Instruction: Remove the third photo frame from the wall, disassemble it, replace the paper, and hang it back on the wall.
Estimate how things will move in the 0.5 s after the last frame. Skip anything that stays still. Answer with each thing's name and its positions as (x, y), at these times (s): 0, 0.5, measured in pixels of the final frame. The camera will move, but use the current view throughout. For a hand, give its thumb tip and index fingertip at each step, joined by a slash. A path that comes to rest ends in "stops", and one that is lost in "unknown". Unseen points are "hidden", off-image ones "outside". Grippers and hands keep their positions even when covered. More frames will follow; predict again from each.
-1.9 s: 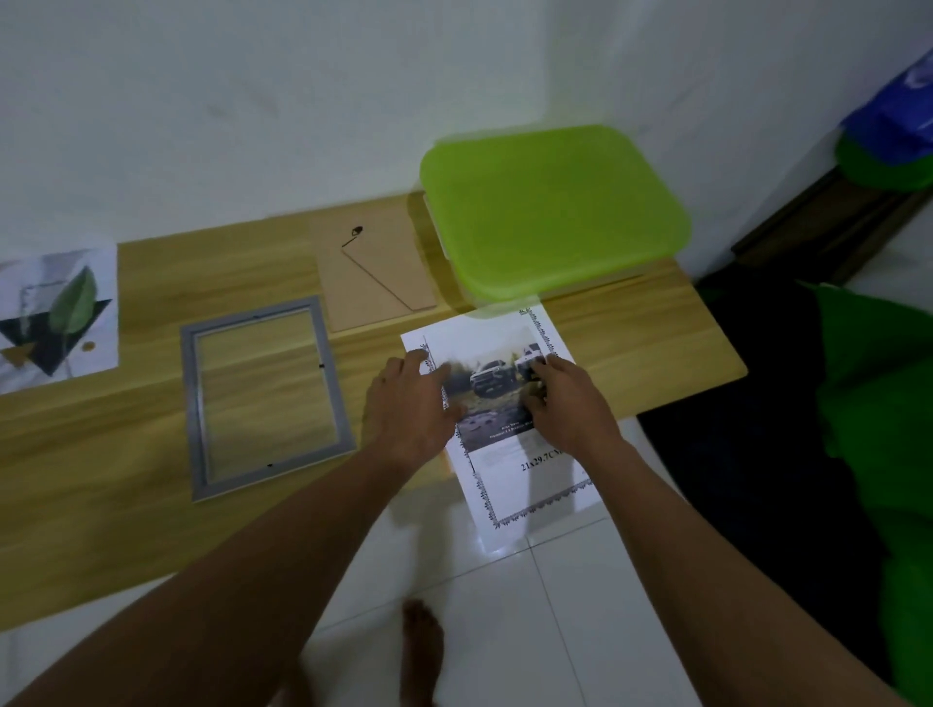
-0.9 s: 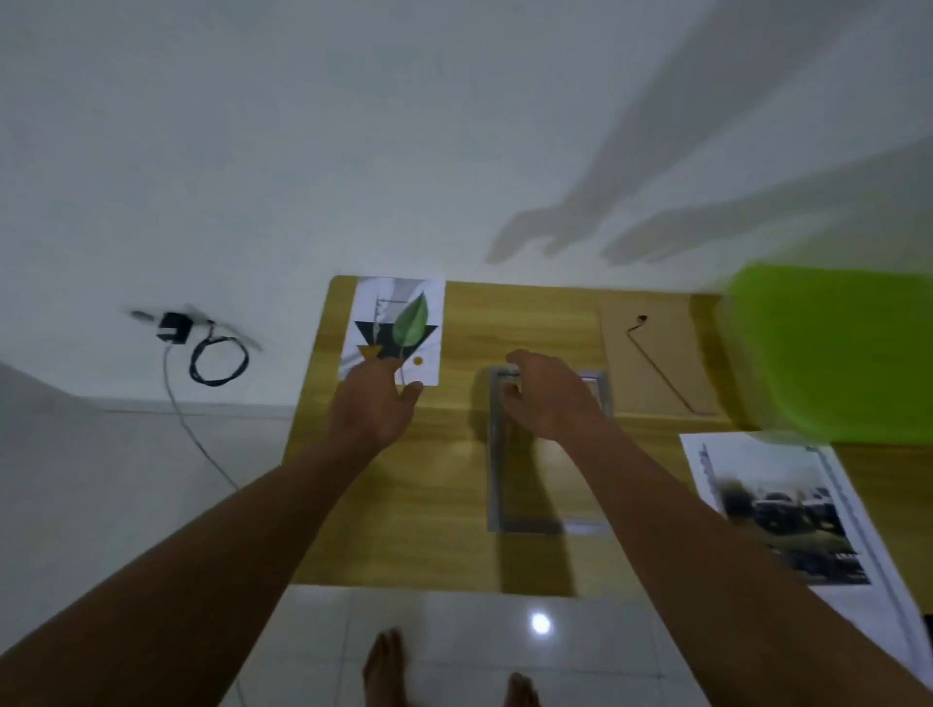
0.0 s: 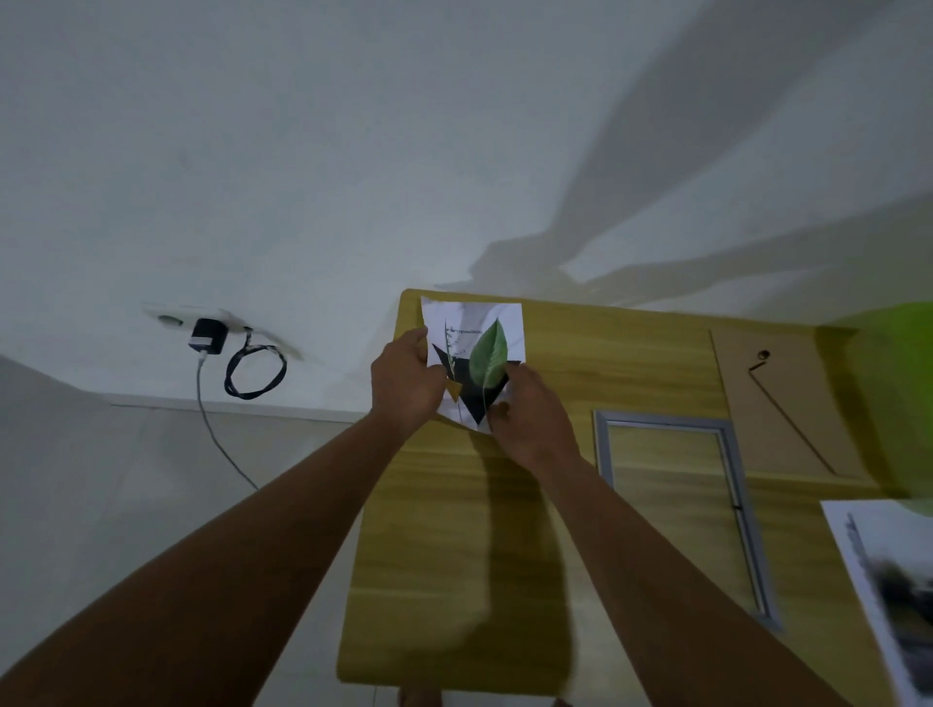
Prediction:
leaf art print: (474, 361) (548, 383)
left hand: (439, 369)/(426, 328) (542, 388)/(556, 362)
right hand: (495, 405)/(496, 373) (568, 331)/(552, 347)

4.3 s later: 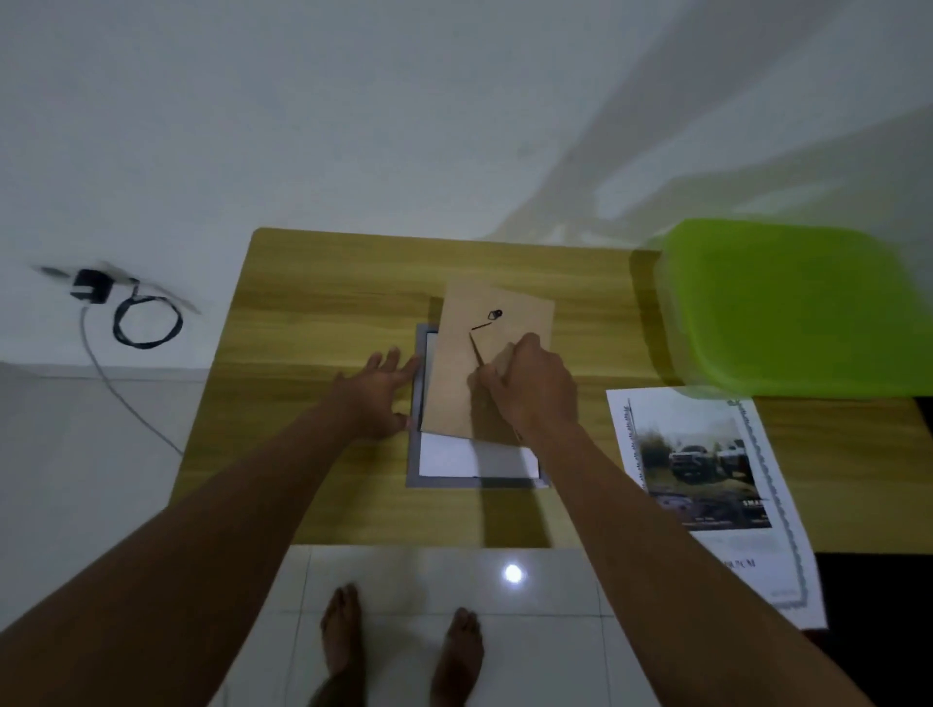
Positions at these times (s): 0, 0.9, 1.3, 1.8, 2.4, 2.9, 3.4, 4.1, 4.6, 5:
brown backing board: (488, 363) (473, 385) (476, 403) stops
right hand: (490, 360)/(520, 357) (472, 381)/(505, 374) (475, 398)/(509, 390) (477, 408)/(499, 379) (473, 468)/(484, 390) (472, 471)/(482, 390) (463, 407)/(487, 385) (428, 398)/(477, 363) (447, 385)/(479, 359) (489, 363)/(491, 315)

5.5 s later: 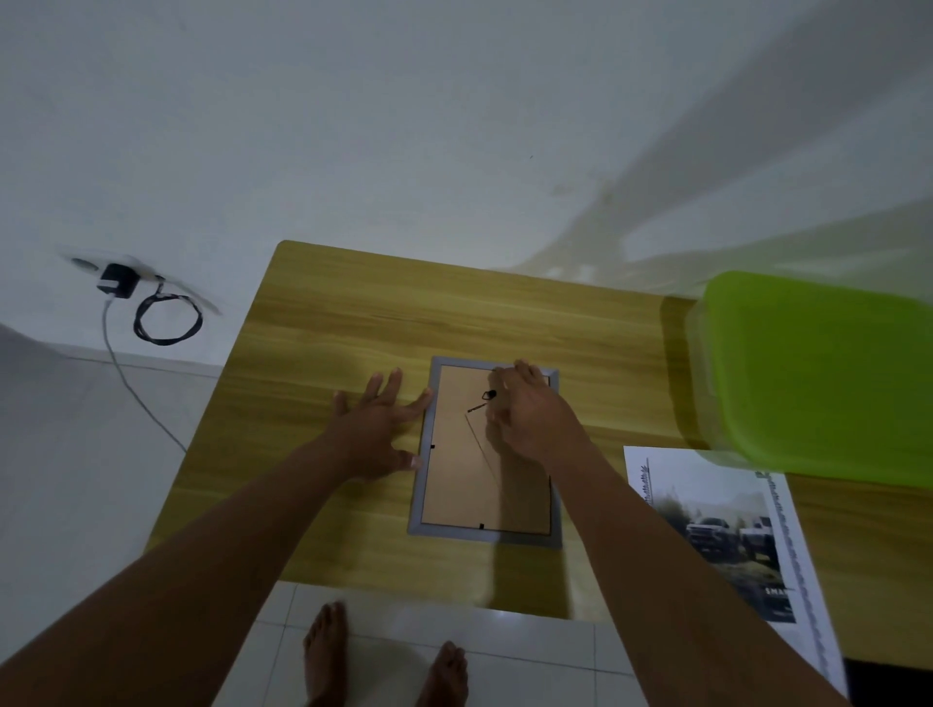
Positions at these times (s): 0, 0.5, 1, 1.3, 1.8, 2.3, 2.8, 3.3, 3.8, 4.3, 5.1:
grey picture frame: (488, 449) (488, 449) (488, 451) (485, 449) (510, 393) (598, 336) (908, 276) hidden hidden hidden hidden
brown backing board: (488, 449) (488, 449) (488, 452) (485, 449) (511, 392) (599, 346) hidden hidden hidden hidden hidden
left hand: (419, 460)/(430, 385) (419, 461)/(430, 386) (427, 457)/(424, 402) (418, 452)/(428, 406) (440, 435)/(427, 345) (514, 402)/(557, 248) (807, 380)/(908, 224) unknown
right hand: (504, 406)/(501, 382) (498, 406)/(502, 375) (531, 449)/(551, 434) (541, 453)/(555, 414) (577, 401)/(601, 346) (595, 210)/(628, 211) outside unknown

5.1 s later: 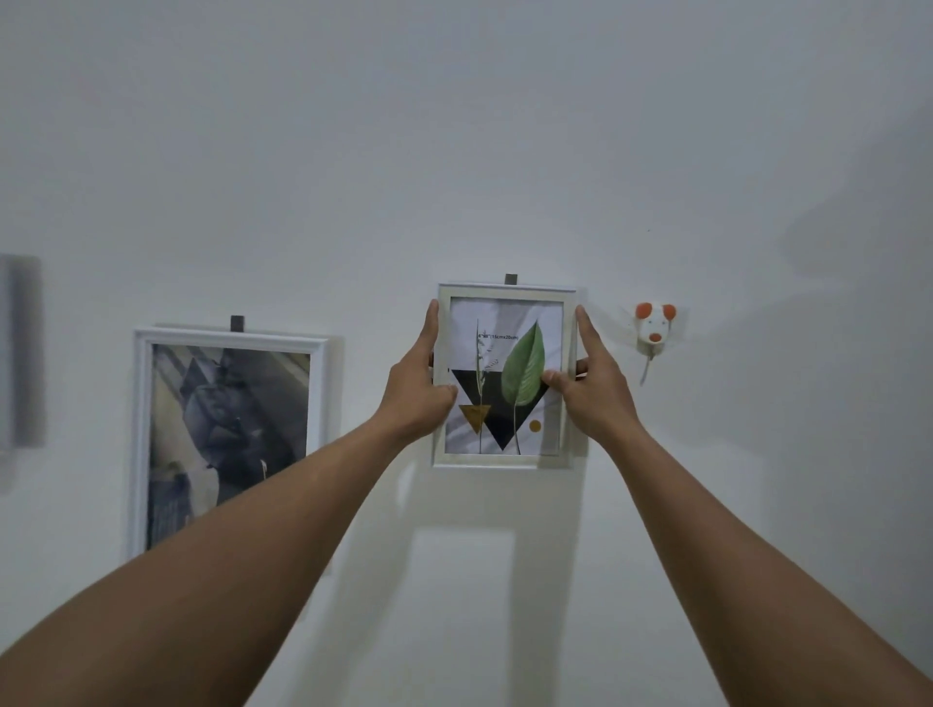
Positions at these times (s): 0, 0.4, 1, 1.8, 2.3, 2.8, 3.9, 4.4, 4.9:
left hand: (449, 388)/(435, 295) (451, 384)/(434, 295) (451, 383)/(437, 294) (459, 383)/(433, 305) (455, 381)/(434, 305) (456, 377)/(436, 301) (457, 379)/(433, 304) (459, 375)/(420, 311) (454, 540)/(438, 519)
right hand: (549, 367)/(583, 304) (547, 368)/(584, 304) (550, 369)/(588, 306) (555, 365)/(592, 316) (557, 366)/(591, 318) (557, 368)/(592, 320) (563, 368)/(591, 331) (562, 371)/(597, 335) (570, 531)/(602, 504)

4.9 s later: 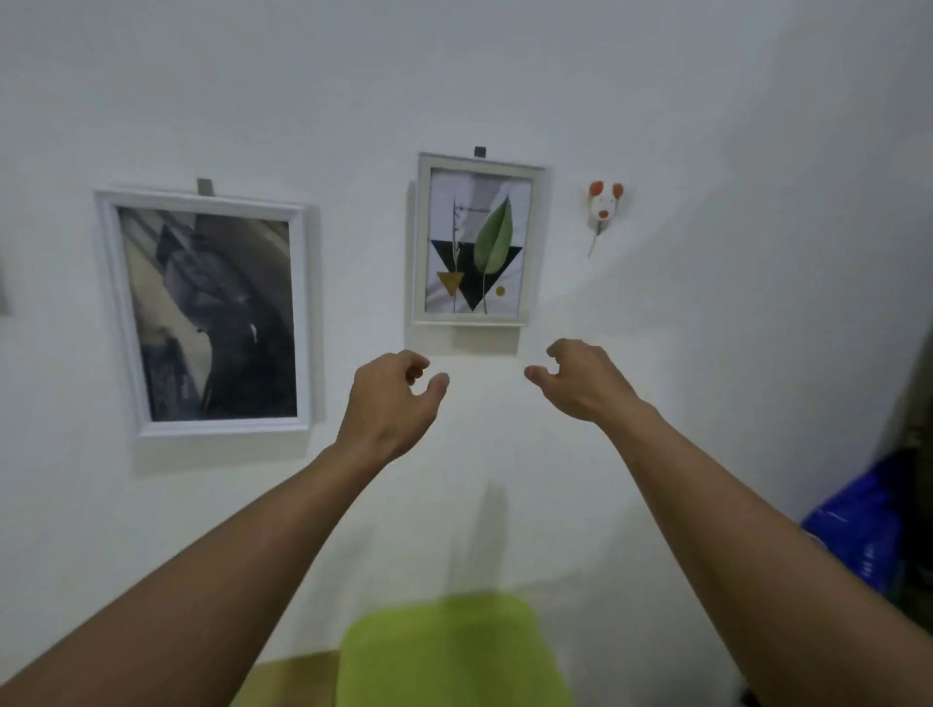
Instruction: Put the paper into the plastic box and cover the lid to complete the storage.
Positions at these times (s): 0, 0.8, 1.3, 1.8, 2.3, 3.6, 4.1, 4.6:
green plastic lid: (449, 656) (461, 694) (454, 682) (343, 702) outside outside stops
left hand: (443, 369)/(425, 359) outside/(359, 679) outside outside/(225, 685) outside outside outside outside
right hand: (530, 365)/(554, 348) (531, 673)/(548, 658) (535, 690)/(550, 679) outside/(464, 638) outside outside outside outside

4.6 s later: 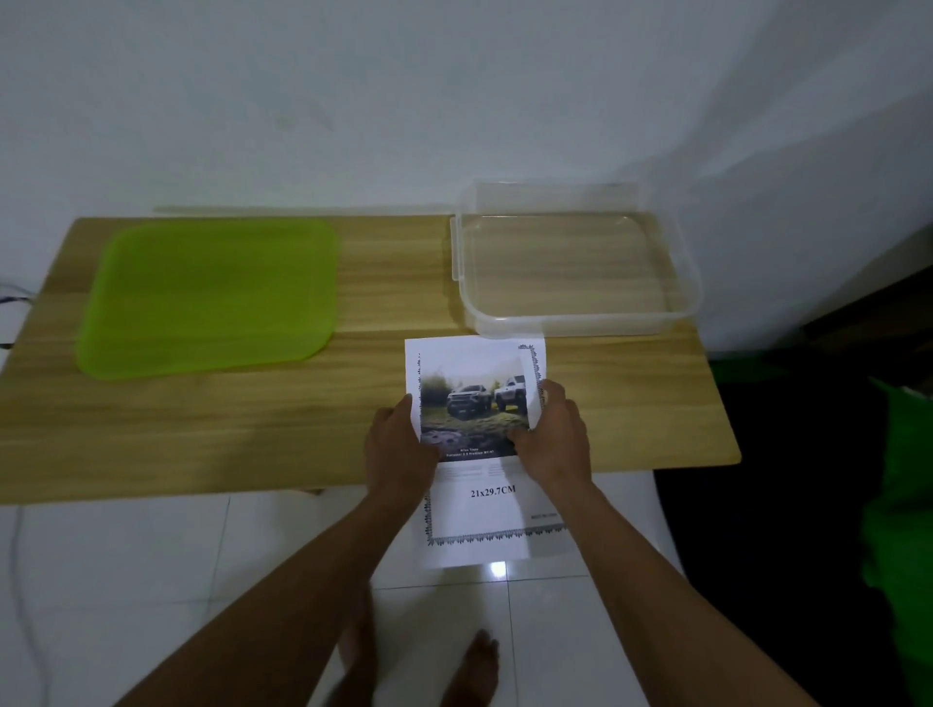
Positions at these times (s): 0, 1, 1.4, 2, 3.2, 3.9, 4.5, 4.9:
car photo print: (474, 404) (460, 415) (460, 414) (457, 413) (494, 406) (546, 274) (567, 249) (558, 256)
white bordered paper sheets: (485, 449) (471, 456) (470, 455) (466, 455) (496, 462) (547, 348) (595, 300) (596, 278)
left hand: (444, 445)/(411, 402) (420, 455)/(406, 406) (419, 460)/(408, 408) (417, 464)/(406, 427) (449, 435)/(439, 395) (490, 281)/(449, 174) (542, 260)/(497, 188) (543, 288)/(503, 246)
right hand: (516, 431)/(538, 387) (486, 435)/(531, 374) (485, 430)/(532, 374) (488, 417)/(532, 363) (531, 434)/(585, 354) (620, 311)/(701, 201) (645, 227)/(671, 142) (608, 215)/(592, 141)

